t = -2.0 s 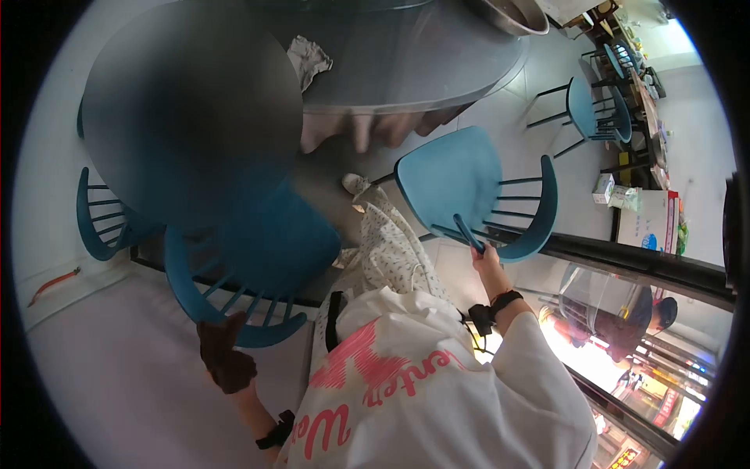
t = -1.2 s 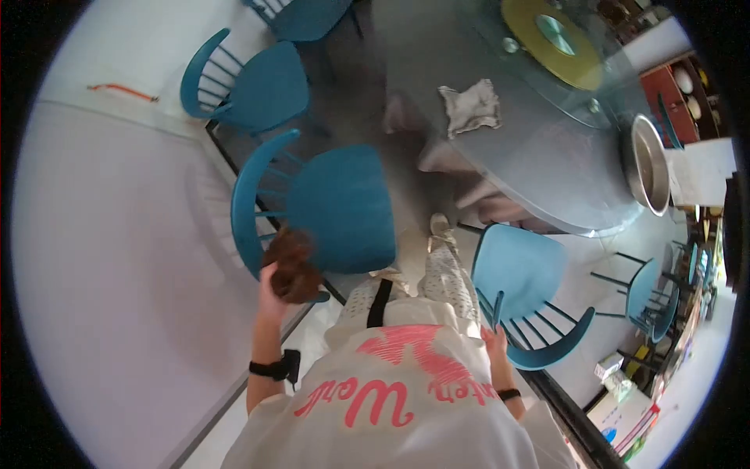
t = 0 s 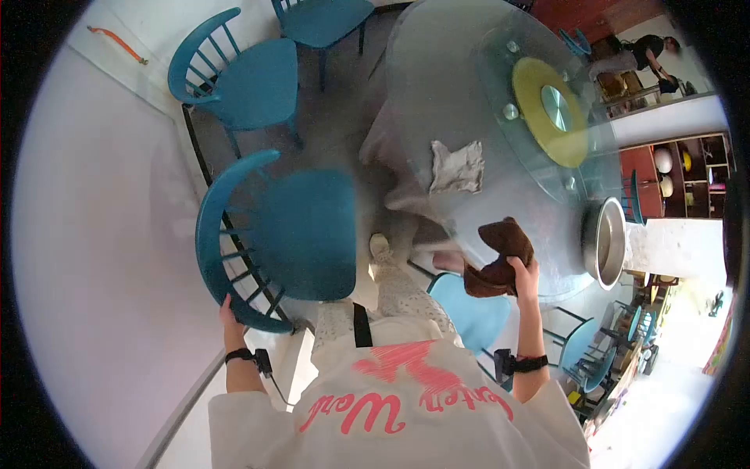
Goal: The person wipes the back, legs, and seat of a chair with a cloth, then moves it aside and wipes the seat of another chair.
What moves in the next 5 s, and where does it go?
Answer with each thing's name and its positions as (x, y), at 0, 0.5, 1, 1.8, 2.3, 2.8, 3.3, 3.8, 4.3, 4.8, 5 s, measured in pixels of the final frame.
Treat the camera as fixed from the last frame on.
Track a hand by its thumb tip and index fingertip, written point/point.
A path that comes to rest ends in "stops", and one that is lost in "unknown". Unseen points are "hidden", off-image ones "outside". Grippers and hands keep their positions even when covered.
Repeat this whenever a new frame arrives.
brown cloth: (502, 260) (490, 228) (497, 220) (497, 220) (497, 220) (497, 220) (497, 220) (490, 221) (489, 222) (533, 200) (522, 135)
teal spindle-back chair: (291, 234) (291, 243) (289, 238) (289, 235) (276, 247) (269, 245) (279, 244) (289, 243) (274, 242) stops
left hand: (227, 293)/(234, 290) (243, 310)/(230, 312) (210, 255)/(193, 250) (225, 280)/(217, 274) (231, 311)/(226, 308) (293, 321)/(308, 324) (290, 319)/(295, 317) (314, 325)/(321, 322) (329, 324)/(336, 321) (287, 274)/(292, 277) (263, 236)/(269, 237)
right hand: (513, 258)/(513, 250) (488, 206)/(494, 181) (320, 302)/(322, 304) (325, 308)/(328, 309) (331, 279)/(334, 277) (316, 288)/(321, 283) (465, 219)/(466, 199) (498, 231)/(505, 201) (497, 225)/(499, 197) (545, 191)/(546, 176) (534, 113)/(540, 107)

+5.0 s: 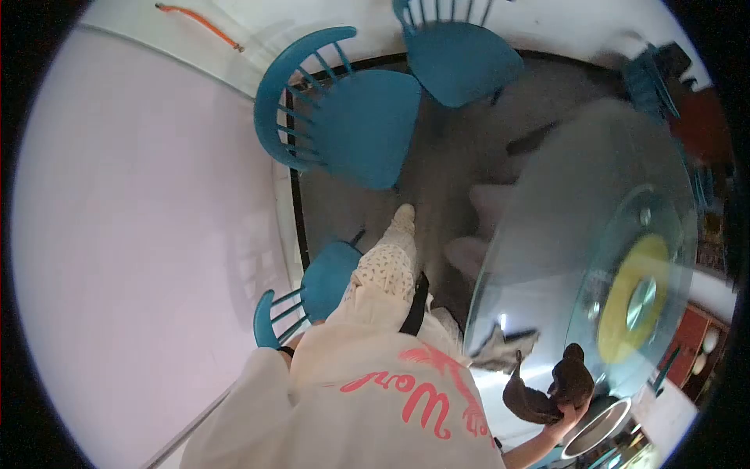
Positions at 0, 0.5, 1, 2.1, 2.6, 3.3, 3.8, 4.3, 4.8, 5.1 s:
brown cloth: (555, 389) (548, 225) (397, 77) (431, 157) (394, 121) (390, 142) (390, 142) (390, 142) (390, 142) (396, 166)
teal spindle-back chair: (354, 123) (354, 123) (354, 123) (354, 123) (354, 123) (354, 123) (354, 123) (354, 123) (362, 116) (372, 133)
left hand: (320, 317)/(326, 316) (328, 350)/(335, 349) (410, 356)/(411, 350) (311, 223)/(309, 224) (292, 237)/(296, 239) (297, 228)/(296, 228) (273, 191)/(277, 186) (268, 133)/(251, 129) (280, 138)/(269, 122) (278, 144)/(271, 123)
right hand: (564, 405)/(588, 381) (567, 232)/(581, 190) (431, 41)/(415, 15) (434, 159)/(436, 143) (402, 128)/(409, 113) (455, 231)/(458, 236) (442, 270)/(445, 273) (407, 196)/(409, 191) (408, 165)/(417, 162) (403, 189)/(408, 187)

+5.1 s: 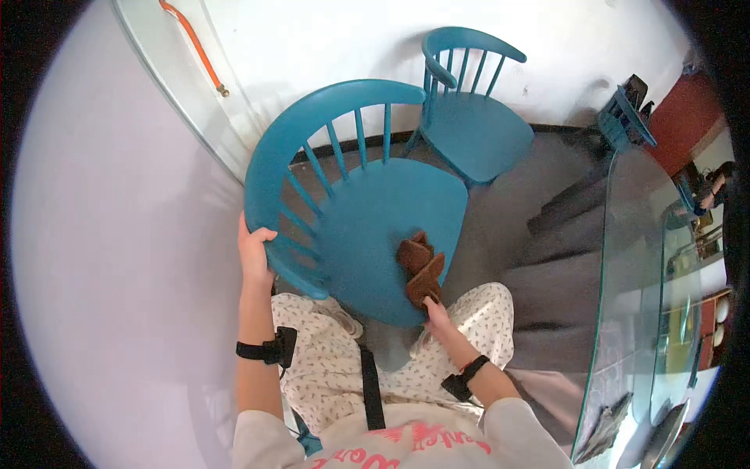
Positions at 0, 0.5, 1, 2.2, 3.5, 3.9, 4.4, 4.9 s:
brown cloth: (421, 270) (418, 283) (391, 285) (423, 272) (422, 249) (385, 263) (385, 260) (400, 254)
teal spindle-back chair: (375, 231) (374, 243) stops
right hand: (423, 297)/(425, 295) (435, 301)/(448, 287) (406, 285)/(413, 270) (452, 286)/(457, 289) (418, 248)/(422, 240) (382, 279)/(381, 270) (374, 284)/(378, 280) (414, 297)/(423, 279)

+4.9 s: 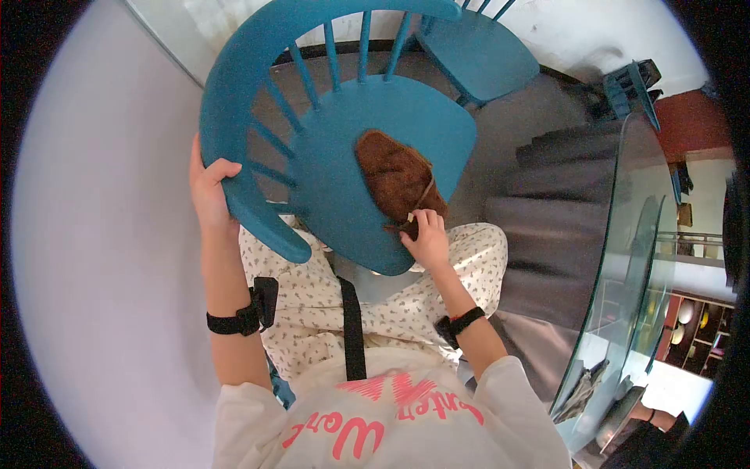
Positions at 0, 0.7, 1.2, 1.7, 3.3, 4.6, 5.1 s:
brown cloth: (400, 179) (403, 179) (427, 145) (483, 112) (427, 77) (427, 77) (389, 123)
teal spindle-back chair: (361, 164) (368, 157) (380, 139) (389, 128) (366, 125) (326, 123) (344, 125)
left hand: (234, 165)/(219, 125) (234, 166)/(213, 126) (222, 190)/(204, 153) (229, 187)/(201, 155) (246, 190)/(229, 153) (203, 182)/(184, 138) (189, 201)/(172, 154)
right hand: (408, 229)/(419, 209) (373, 198)/(375, 172) (395, 175)/(395, 146) (466, 114)/(478, 109) (459, 369)/(463, 364) (484, 150)/(484, 141) (363, 158)/(367, 135)

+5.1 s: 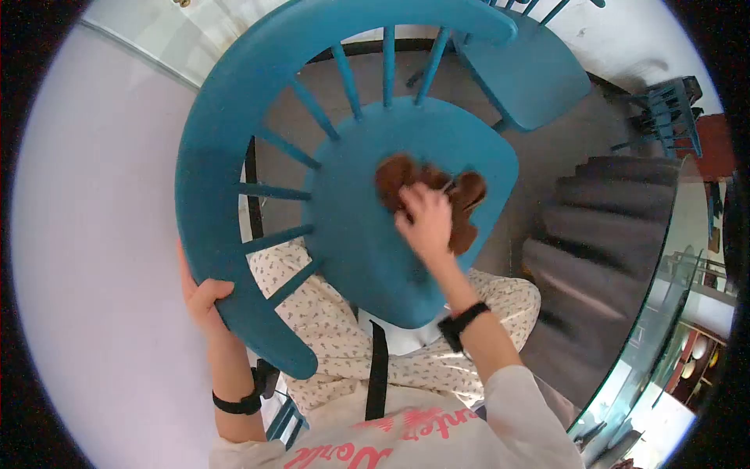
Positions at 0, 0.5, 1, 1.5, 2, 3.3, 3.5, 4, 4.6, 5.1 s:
brown cloth: (431, 197) (418, 156) (369, 256) (360, 190) (363, 238) (367, 267) (381, 281) (414, 271) (440, 262) (476, 240)
teal spindle-back chair: (384, 205) (378, 199) (357, 202) (333, 196) (336, 206) (350, 224) (365, 225) (368, 227) (402, 208) (426, 199)
left hand: (222, 287)/(198, 223) (236, 267)/(221, 205) (237, 243)/(218, 195) (275, 223)/(256, 182) (274, 218)/(260, 179) (243, 223)/(228, 186) (247, 226)/(232, 185) (226, 245)/(207, 194) (224, 243)/(214, 202) (233, 228)/(223, 192)
right hand: (399, 216)/(406, 192) (391, 159)/(395, 141) (356, 281)/(353, 264) (344, 193)/(342, 182) (368, 267)/(364, 252) (336, 274)/(329, 262) (360, 303)/(352, 292) (395, 276)/(393, 262) (406, 277)/(405, 263) (438, 259)/(439, 244)

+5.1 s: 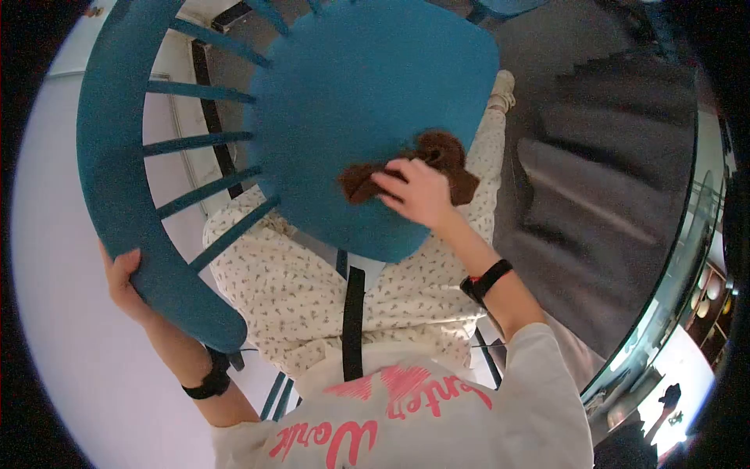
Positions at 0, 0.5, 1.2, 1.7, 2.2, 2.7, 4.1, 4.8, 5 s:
brown cloth: (414, 171) (488, 65) (497, 51) (451, 63) (464, 47) (430, 96) (420, 68) (435, 61) (433, 66)
teal spindle-back chair: (343, 127) (365, 107) (367, 95) (356, 88) (336, 73) (296, 73) (269, 84) (288, 71) (287, 74)
left hand: (129, 253)/(120, 218) (135, 256)/(122, 214) (134, 260)/(125, 224) (143, 252)/(135, 208) (156, 216)/(147, 191) (155, 216)/(147, 190) (161, 222)/(152, 192) (146, 214)/(143, 177) (147, 221)/(141, 176)
right hand: (386, 192)/(381, 175) (456, 54)/(465, 43) (478, 44)/(486, 32) (412, 64)/(415, 45) (423, 16)/(429, 7) (394, 102)/(398, 83) (380, 54)/(396, 36) (422, 14)/(419, 10) (410, 37)/(406, 26)

